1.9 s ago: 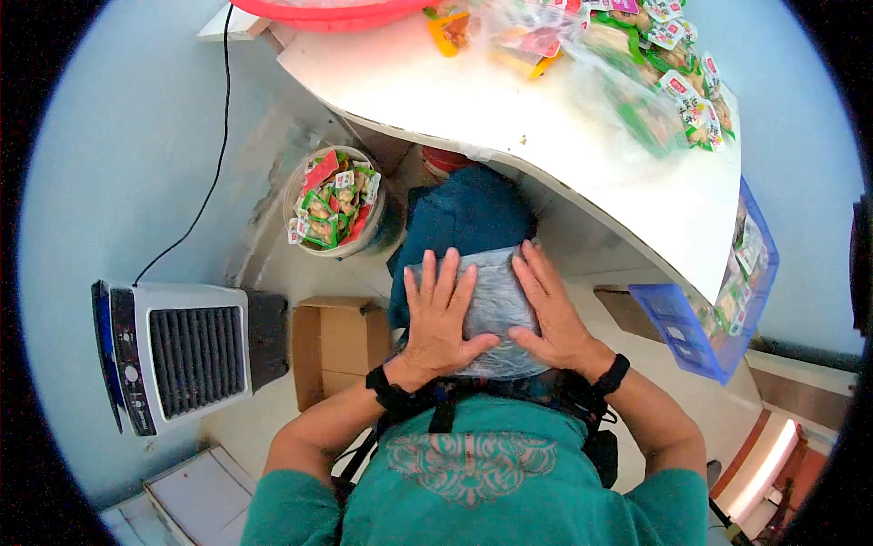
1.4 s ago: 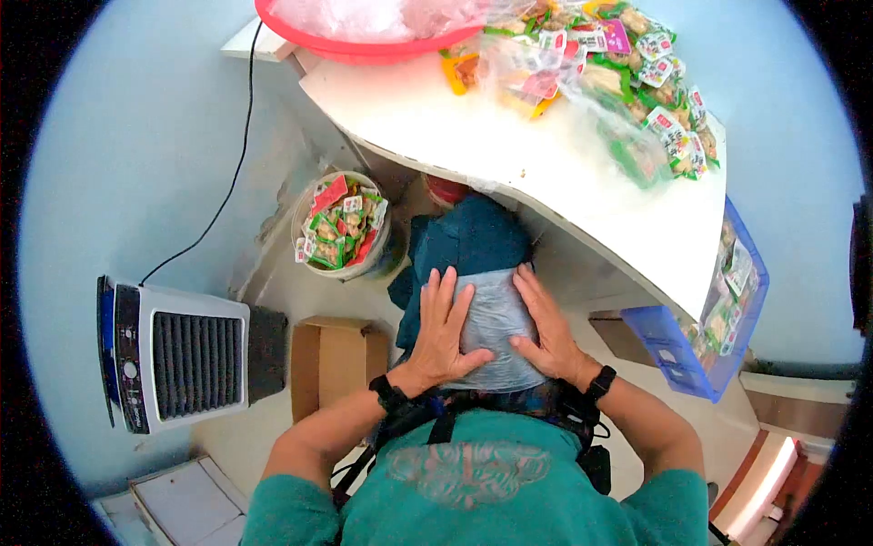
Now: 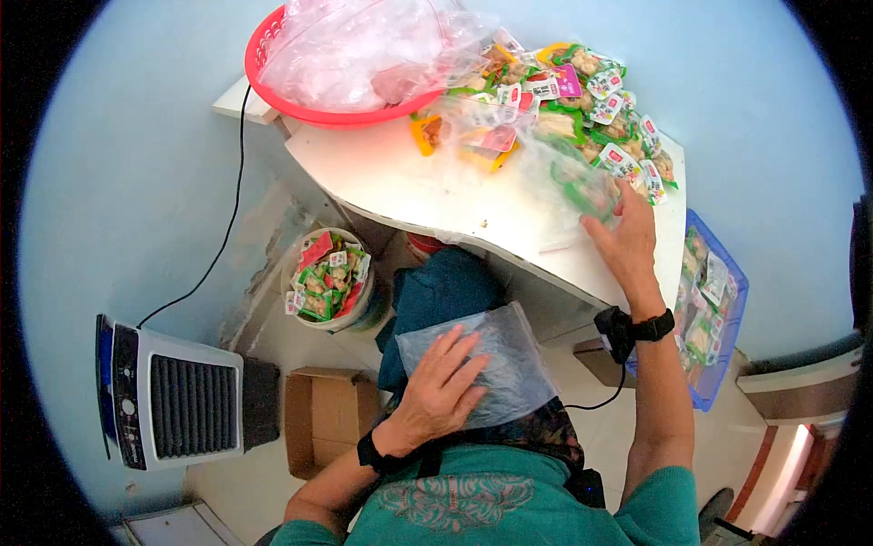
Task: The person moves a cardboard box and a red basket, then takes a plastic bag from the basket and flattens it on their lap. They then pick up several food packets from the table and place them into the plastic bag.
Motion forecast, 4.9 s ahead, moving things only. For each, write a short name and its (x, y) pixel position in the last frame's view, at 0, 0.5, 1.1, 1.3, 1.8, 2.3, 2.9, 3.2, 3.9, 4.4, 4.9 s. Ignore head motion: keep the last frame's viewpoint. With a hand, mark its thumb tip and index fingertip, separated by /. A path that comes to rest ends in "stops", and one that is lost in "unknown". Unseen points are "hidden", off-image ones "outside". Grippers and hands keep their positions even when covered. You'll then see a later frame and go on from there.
clear plastic bag: (477, 366) (463, 405) (463, 405) (463, 405) (463, 405) (463, 405) hidden hidden hidden hidden hidden
clear plastic bag: (566, 191) (578, 202) (480, 337) (476, 338) (460, 316) (480, 328) (473, 355) (469, 361) (480, 376) (479, 374) (466, 369)
left hand: (480, 389)/(484, 357) (467, 374)/(466, 343) (433, 355)/(425, 296) (422, 339)/(421, 325) (403, 327)/(407, 324) (398, 330)/(403, 332) (379, 336)/(394, 341) (359, 326)/(378, 327) (419, 387)/(420, 390) (415, 380)/(417, 382) (414, 377)/(413, 380)
right hand: (588, 221)/(618, 180) (605, 228)/(622, 210) (526, 358)/(534, 346) (531, 353)/(528, 326) (561, 344)/(528, 338) (575, 316)/(558, 327) (555, 334)/(544, 341) (555, 339)/(545, 345) (550, 355)/(547, 355) (545, 356)/(563, 319) (473, 415)/(456, 364)

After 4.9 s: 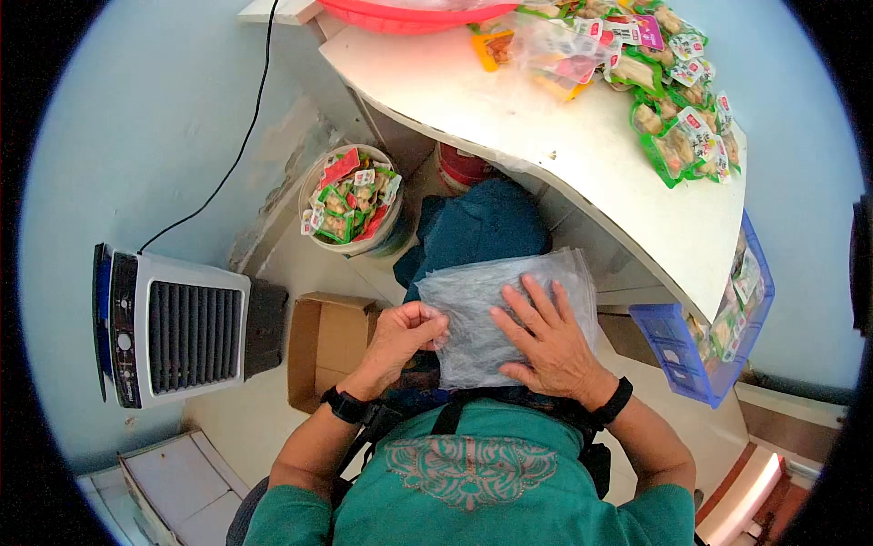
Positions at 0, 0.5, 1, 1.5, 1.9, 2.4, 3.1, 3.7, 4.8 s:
clear plastic bag: (507, 319) (506, 318) (508, 316) (502, 316) (507, 319) (499, 320) (505, 323) (515, 357) (515, 357)
clear plastic bag: (550, 55) (550, 55) (550, 55) (550, 55) (550, 55) (550, 55) (550, 55) (550, 55) (530, 295)
left hand: (444, 319)/(442, 323) (407, 300)/(401, 303) (497, 342)/(465, 271) (500, 342)/(467, 268) (466, 336)/(432, 268) (495, 378)/(502, 309) (487, 372)/(479, 290) (511, 190)/(537, 139) (433, 232)/(453, 229)
right hand: (505, 371)/(498, 312) (506, 367)/(497, 306) (507, 364)/(512, 294) (512, 338)/(530, 270) (550, 333)/(565, 270) (523, 370)/(519, 301) (525, 369)/(521, 301) (573, 362)/(582, 295) (650, 280)/(638, 286)

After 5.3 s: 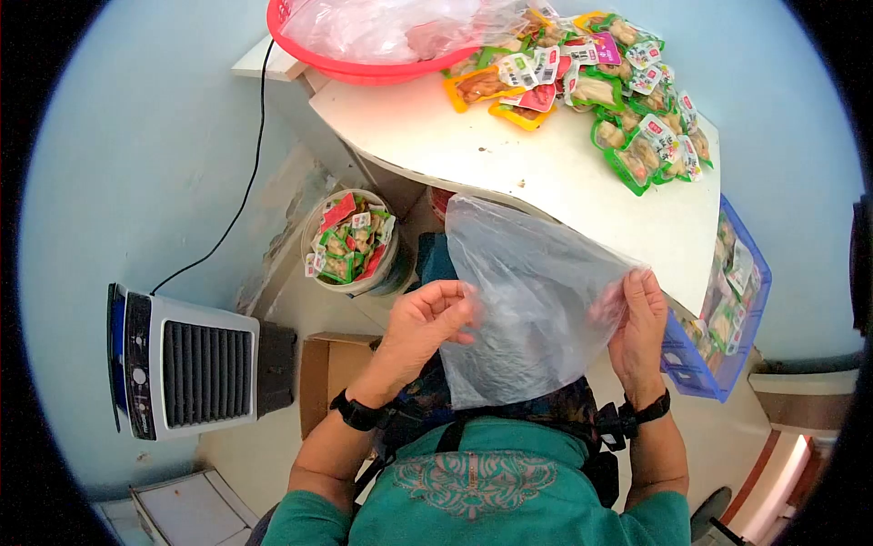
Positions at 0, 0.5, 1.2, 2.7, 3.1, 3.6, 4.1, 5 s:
clear plastic bag: (532, 293) (535, 314) (512, 341) (496, 342) (489, 344) (489, 341) (492, 338) (501, 338)
left hand: (463, 302)/(471, 294) (428, 313)/(442, 314) (403, 299)/(422, 317) (430, 302)/(435, 304) (423, 302)/(425, 300) (506, 383)/(495, 330) (505, 380)/(479, 311) (520, 403)/(514, 333)
right hand: (636, 272)/(622, 282) (648, 271)/(637, 281) (599, 304)/(592, 302) (521, 362)/(526, 308) (506, 378)/(500, 318) (505, 377)/(501, 313) (509, 363)/(520, 294) (508, 368)/(523, 306)

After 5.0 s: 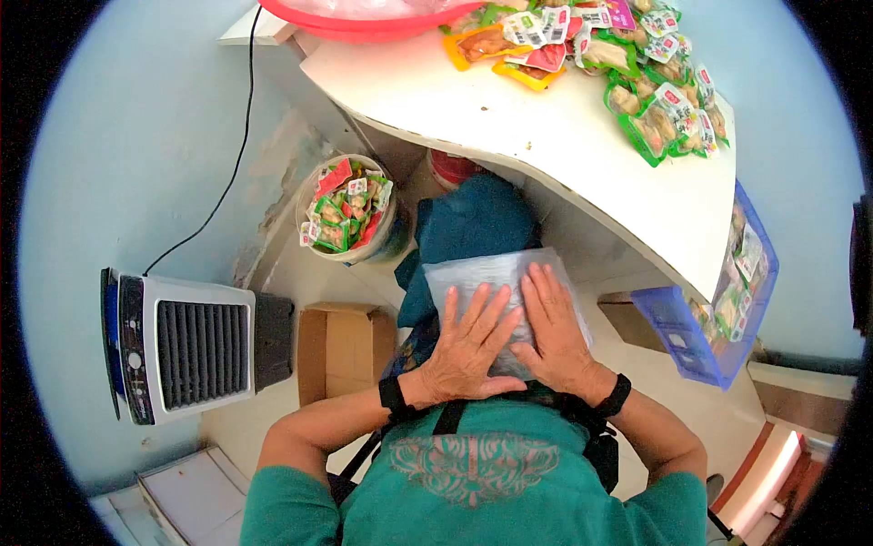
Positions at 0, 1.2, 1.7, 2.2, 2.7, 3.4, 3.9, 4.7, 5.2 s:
clear plastic bag: (502, 314) (479, 295) (486, 293) (498, 321) (592, 377) stops
clear plastic bag: hidden hidden hidden hidden hidden outside outside (611, 179) (564, 167)
clear plastic bag: hidden hidden hidden hidden hidden outside outside (648, 121) (722, 166)
left hand: (521, 384)/(517, 310) (514, 363)/(498, 289) (517, 363)/(504, 288) (519, 363)/(503, 288) (454, 281)/(450, 241) outside outside (568, 87)/(590, 95) (478, 112)/(527, 126)
right hand: (509, 346)/(526, 279) (502, 352)/(511, 278) (509, 328)/(519, 264) (522, 320)/(531, 261) (572, 296)/(571, 252) (598, 300)/(596, 281) (617, 284)/(611, 266) (631, 225)/(631, 222) (745, 195)/(749, 210)

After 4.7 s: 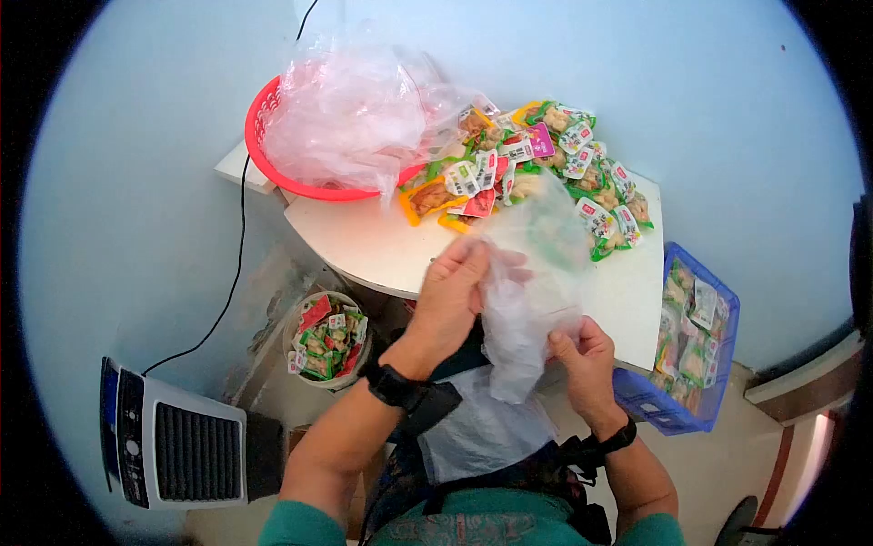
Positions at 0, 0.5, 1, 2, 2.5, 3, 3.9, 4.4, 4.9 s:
clear plastic bag: (521, 307) (480, 309) (472, 359) (470, 371) (480, 385) (489, 387) (500, 359) (484, 402) (469, 434)
clear plastic bag: (548, 253) (626, 260) (582, 252) (552, 254) stops
left hand: (481, 246)/(500, 247) (416, 282)/(452, 284) (410, 326)/(447, 327) (422, 348)/(445, 345) (434, 352)/(447, 353) (405, 329)/(401, 323) (412, 392)/(418, 410) (385, 367)/(394, 366) (391, 383)/(412, 384)
right hand: (550, 334)/(552, 331) (652, 275)/(659, 285) (585, 290)/(602, 245) (563, 276)/(568, 260) (548, 323)/(539, 330) (570, 337)/(561, 348) (589, 329)/(578, 340) (558, 352)/(554, 363) (523, 390)/(524, 402)

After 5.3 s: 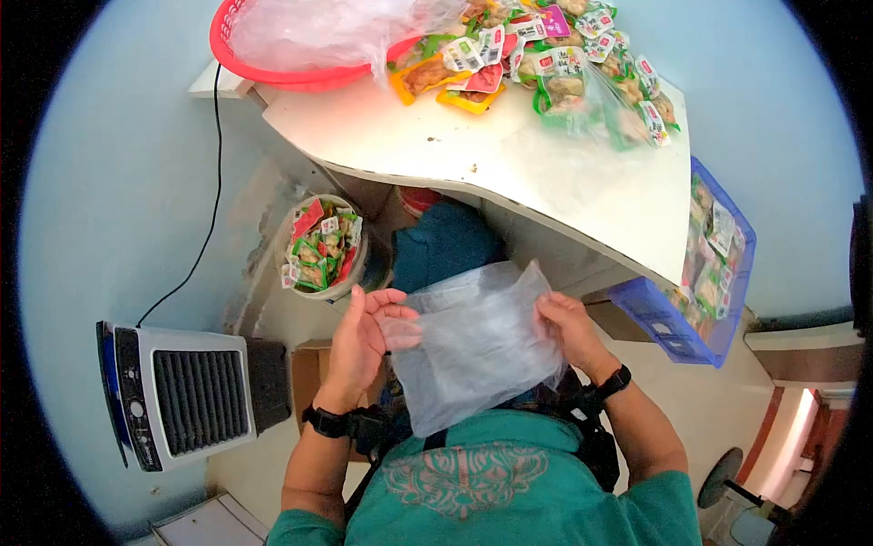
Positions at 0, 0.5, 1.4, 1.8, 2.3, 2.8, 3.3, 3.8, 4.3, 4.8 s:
clear plastic bag: (477, 348) (546, 347) (504, 355) (489, 347) (484, 334) (492, 337) (491, 334) (485, 329) stops
left hand: (353, 286)/(403, 297) (454, 308)/(471, 332) (490, 333)/(494, 350) (381, 297)/(442, 319) (420, 336)/(427, 335) (432, 347)/(438, 345) (432, 343)/(443, 349) (415, 334)/(424, 340) (414, 334)/(421, 344) (415, 340)/(421, 351)
right hand: (541, 298)/(536, 315) (569, 313)/(558, 311) (587, 294)/(562, 301) (573, 291)/(562, 295) (547, 286)/(546, 302) (555, 280)/(548, 286) (557, 281)/(550, 289) (556, 276)/(554, 293) (548, 275)/(555, 274) (506, 345)/(497, 318)

